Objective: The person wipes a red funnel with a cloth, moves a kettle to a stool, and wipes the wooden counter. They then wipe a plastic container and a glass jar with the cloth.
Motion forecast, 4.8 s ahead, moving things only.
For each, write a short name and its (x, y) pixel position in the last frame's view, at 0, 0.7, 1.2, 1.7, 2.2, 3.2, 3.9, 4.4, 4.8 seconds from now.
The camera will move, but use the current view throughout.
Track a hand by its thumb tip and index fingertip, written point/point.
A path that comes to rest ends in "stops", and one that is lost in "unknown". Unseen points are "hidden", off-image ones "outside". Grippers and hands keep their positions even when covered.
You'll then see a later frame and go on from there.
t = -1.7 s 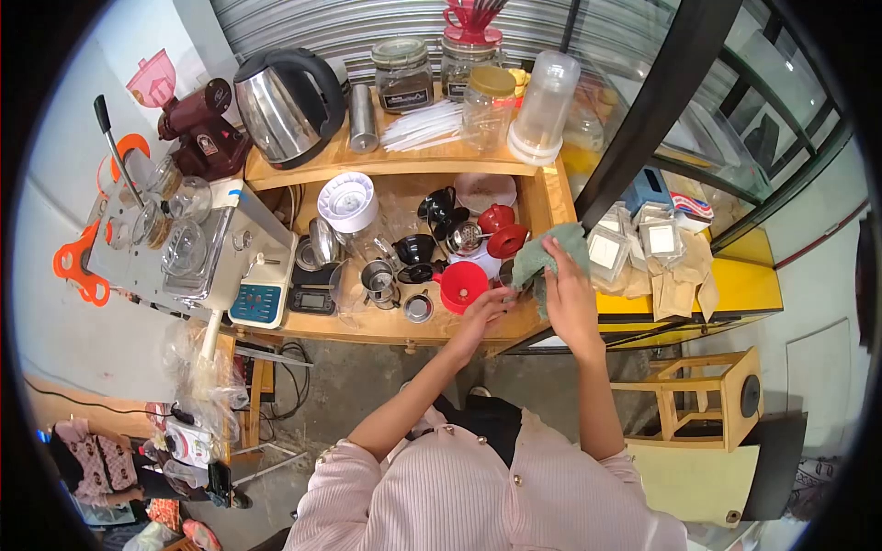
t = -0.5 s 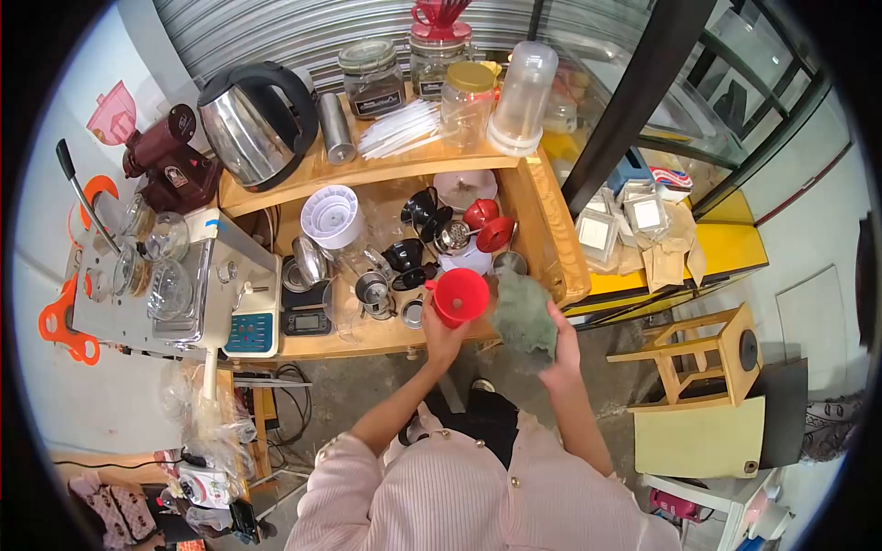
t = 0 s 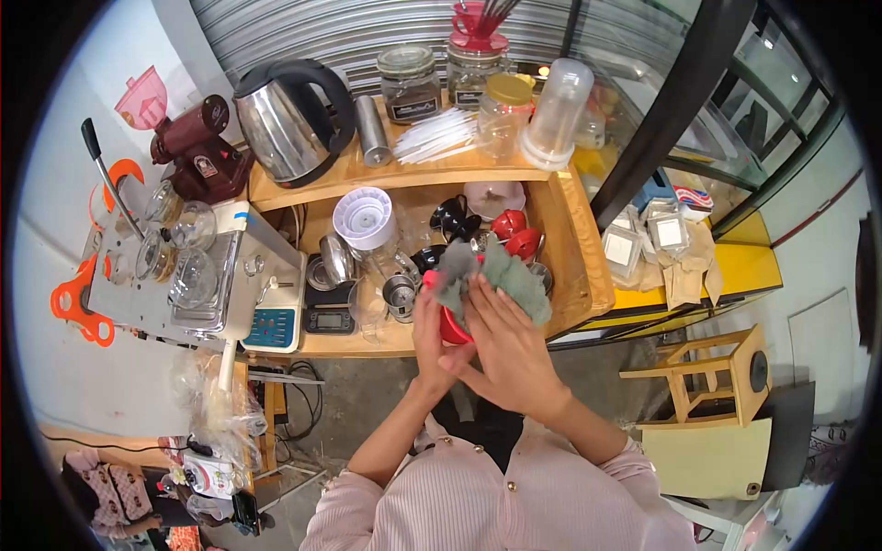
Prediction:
red plastic coffee funnel: (452, 317) (458, 297) (465, 302) (464, 332) (466, 318) (466, 331) (450, 292) (461, 295) (442, 303)
grey-green cloth: (496, 280) (483, 302) (493, 304) (460, 294) (484, 323) (535, 272) (495, 313) (508, 301) (477, 299)
left hand: (477, 332)/(445, 292) (471, 337)/(445, 279) (472, 333)/(456, 285) (477, 349)/(463, 304) (470, 355)/(455, 299) (469, 362)/(446, 305) (463, 323)/(423, 282) (479, 328)/(443, 284) (462, 342)/(429, 276)
right hand: (452, 353)/(472, 296) (448, 370)/(469, 314) (460, 327)/(477, 320) (459, 336)/(483, 268) (461, 365)/(476, 346) (550, 238)/(516, 239) (485, 327)/(466, 312) (536, 298)/(506, 264) (471, 328)/(464, 313)

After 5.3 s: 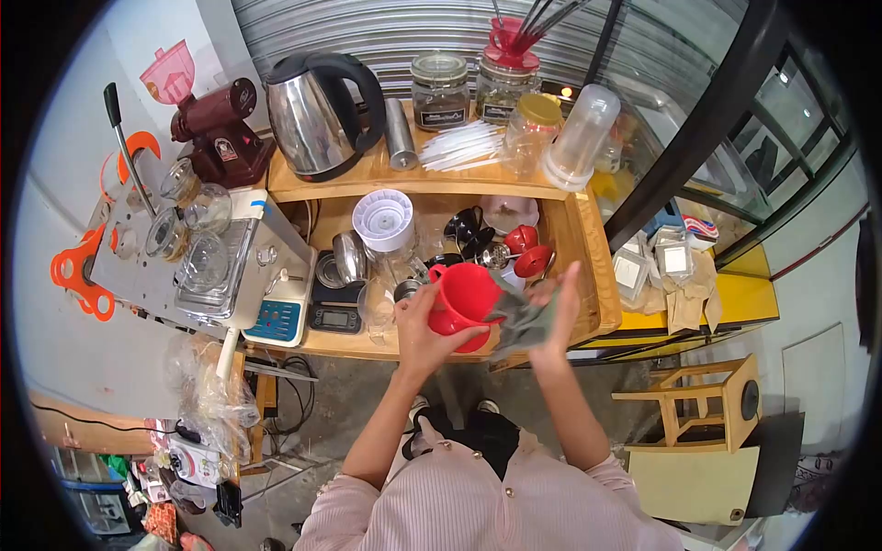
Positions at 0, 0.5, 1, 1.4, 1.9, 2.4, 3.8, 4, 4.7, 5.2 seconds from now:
red plastic coffee funnel: (464, 303) (455, 286) (494, 323) (497, 319) (486, 312) (476, 331) (466, 339) (474, 338) (482, 349) (485, 346)
grey-green cloth: (524, 317) (465, 352) (545, 318) (514, 374) (599, 274) (493, 315) (488, 303) (492, 306) (509, 310) (520, 319)
left hand: (481, 330)/(447, 280) (476, 318)/(435, 280) (502, 351)/(479, 305) (489, 333)/(469, 291) (489, 341)/(465, 286) (475, 365)/(467, 295) (470, 373)/(455, 306) (480, 373)/(460, 302) (482, 380)/(476, 317) (484, 374)/(473, 308)
right hand: (570, 276)/(547, 281) (481, 344)/(479, 296) (528, 268)/(486, 259) (520, 301)/(490, 290) (604, 277)/(596, 232) (492, 402)/(494, 346) (494, 402)/(488, 349) (503, 401)/(515, 351) (512, 396)/(517, 359) (521, 400)/(515, 348)

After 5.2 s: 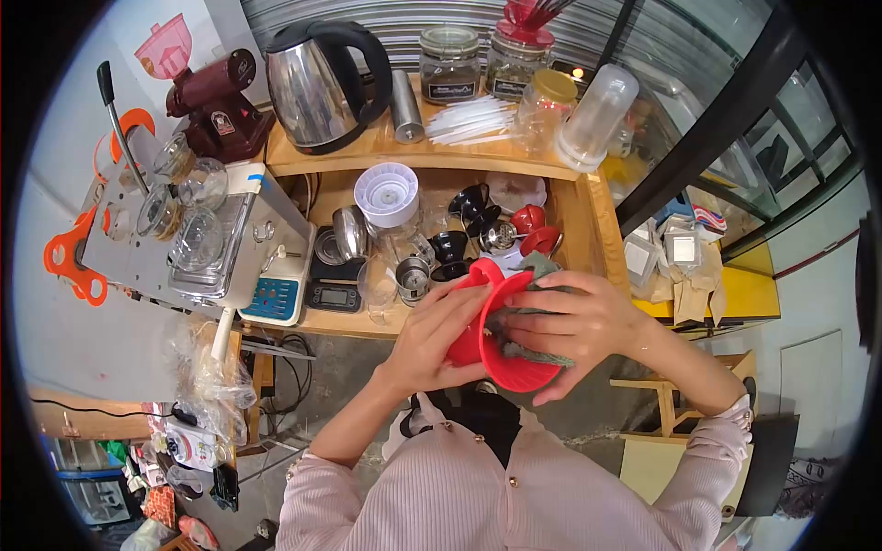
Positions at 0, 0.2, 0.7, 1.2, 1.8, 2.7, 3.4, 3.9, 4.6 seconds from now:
red plastic coffee funnel: (496, 331) (497, 324) (494, 323) (498, 326) (493, 328) (474, 264) (476, 263) (459, 260) (475, 292)
grey-green cloth: (535, 303) (531, 300) (541, 273) (530, 321) (607, 309) (469, 319) (447, 317) (499, 292) (534, 284)
left hand: (493, 361)/(485, 290) (491, 361)/(485, 287) (487, 359)/(481, 287) (493, 363)/(488, 290) (473, 357)/(460, 289) (464, 300)/(435, 250) (466, 304)/(434, 259) (460, 282)/(441, 252) (438, 299)/(450, 268)
right hand: (533, 390)/(528, 334) (527, 389)/(513, 333) (521, 362)/(519, 333) (534, 339)/(527, 334) (591, 318)/(628, 290) (464, 338)/(460, 280) (464, 356)/(460, 301) (503, 304)/(512, 270) (535, 283)/(516, 274)

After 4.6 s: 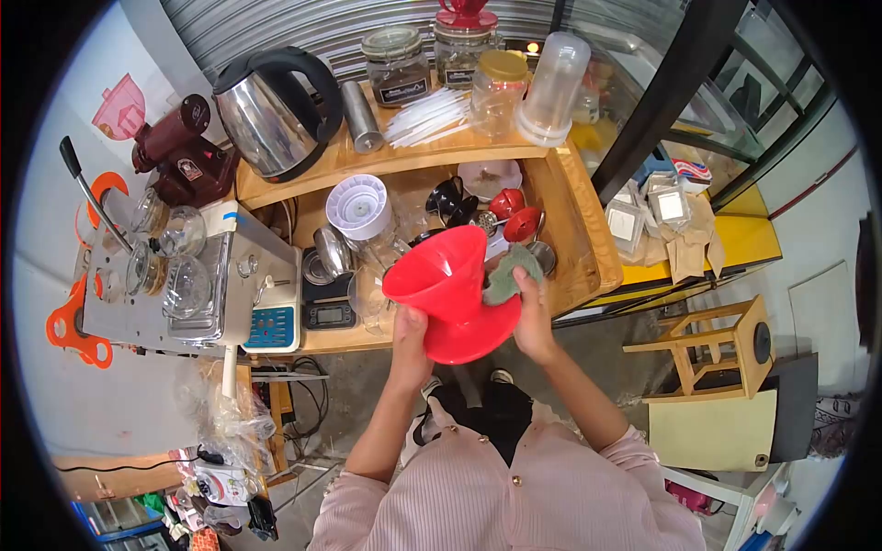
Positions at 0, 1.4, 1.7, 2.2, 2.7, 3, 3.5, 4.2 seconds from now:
red plastic coffee funnel: (451, 292) (451, 281) (432, 308) (415, 294) (416, 293) (413, 298) (433, 301) (461, 322)
grey-green cloth: (511, 273) (489, 329) (485, 351) (472, 271) (511, 226) (439, 269) (443, 261) (440, 280)
left hand: (412, 307)/(424, 272) (410, 313)/(405, 250) (410, 349)/(394, 273) (366, 314)/(402, 267) (372, 315)/(381, 269) (412, 318)/(392, 263) (471, 322)/(393, 262) (473, 316)/(405, 256)
right hand: (512, 271)/(492, 265) (477, 342)/(485, 327) (485, 363)/(482, 345) (485, 265)/(450, 262) (509, 243)/(490, 230) (434, 304)/(431, 247) (469, 263)/(455, 237) (462, 275)/(461, 261)

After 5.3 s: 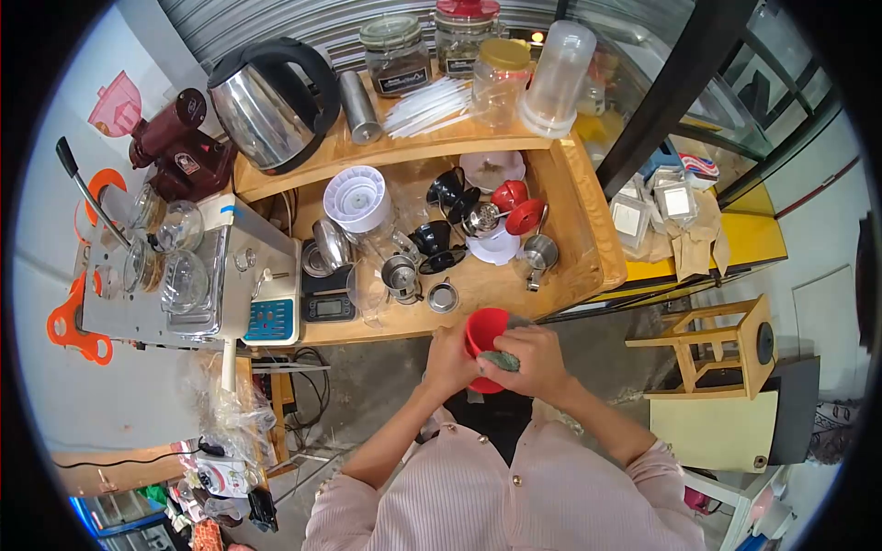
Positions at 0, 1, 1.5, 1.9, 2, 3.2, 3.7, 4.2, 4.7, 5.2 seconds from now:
red plastic coffee funnel: (487, 340) (481, 295) (495, 295) (476, 272) (478, 284) (487, 289) (481, 295) stops
grey-green cloth: (503, 354) (510, 332) (543, 297) (500, 326) (532, 307) (529, 288) (483, 291) stops
left hand: (490, 352)/(482, 321) (512, 321)/(472, 275) (523, 319)/(491, 268) (507, 292)/(482, 261) (501, 292)/(478, 265) (508, 307)/(480, 272) (498, 327)/(451, 282) (355, 291)/(333, 272) (262, 198)/(265, 187) (259, 192)/(264, 180)
right hand: (483, 364)/(501, 352) (517, 333)/(521, 304) (536, 300)/(533, 285) (503, 344)/(506, 317) (526, 319)/(532, 297) (529, 301)/(530, 283) (487, 310)/(490, 279) (430, 250)/(434, 227) (285, 79)/(304, 61) (292, 77)/(301, 68)

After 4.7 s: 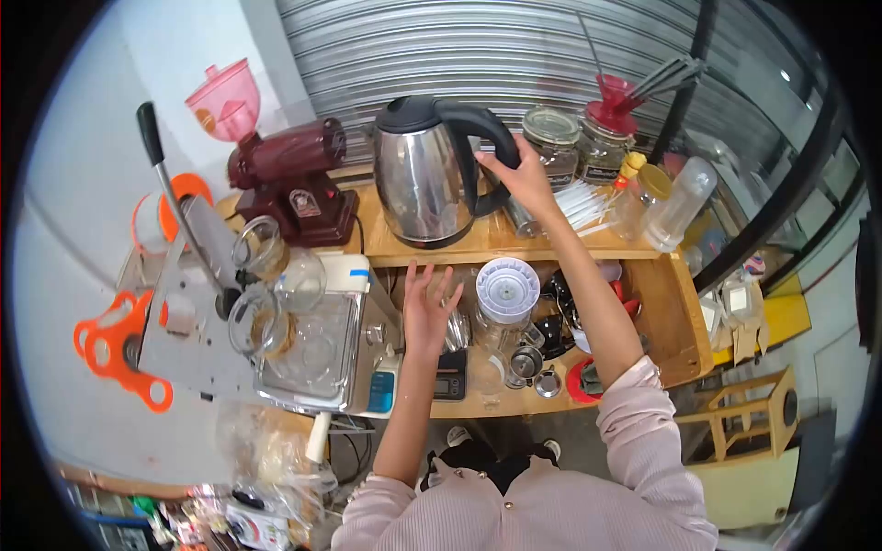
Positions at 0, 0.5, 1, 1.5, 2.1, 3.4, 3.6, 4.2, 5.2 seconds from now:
steel electric kettle with black handle: (430, 172) (433, 175) (439, 182) (440, 176) (626, 279) (747, 500) (764, 482) (802, 430) (801, 402)
left hand: (428, 276)/(413, 260) (417, 267)/(410, 251) (415, 272)/(412, 255) (409, 277)/(409, 256) (522, 388)/(550, 352) (721, 515)/(726, 506) (740, 490)/(744, 486) (793, 407)/(786, 417) (795, 386)/(791, 394)
right hand: (481, 156)/(492, 140) (486, 156)/(492, 147) (491, 172)/(496, 158) (501, 169)/(506, 155) (728, 369)/(746, 347) (761, 533)/(762, 537) (780, 509)/(780, 514) (815, 450)/(815, 455) (818, 416)/(818, 416)

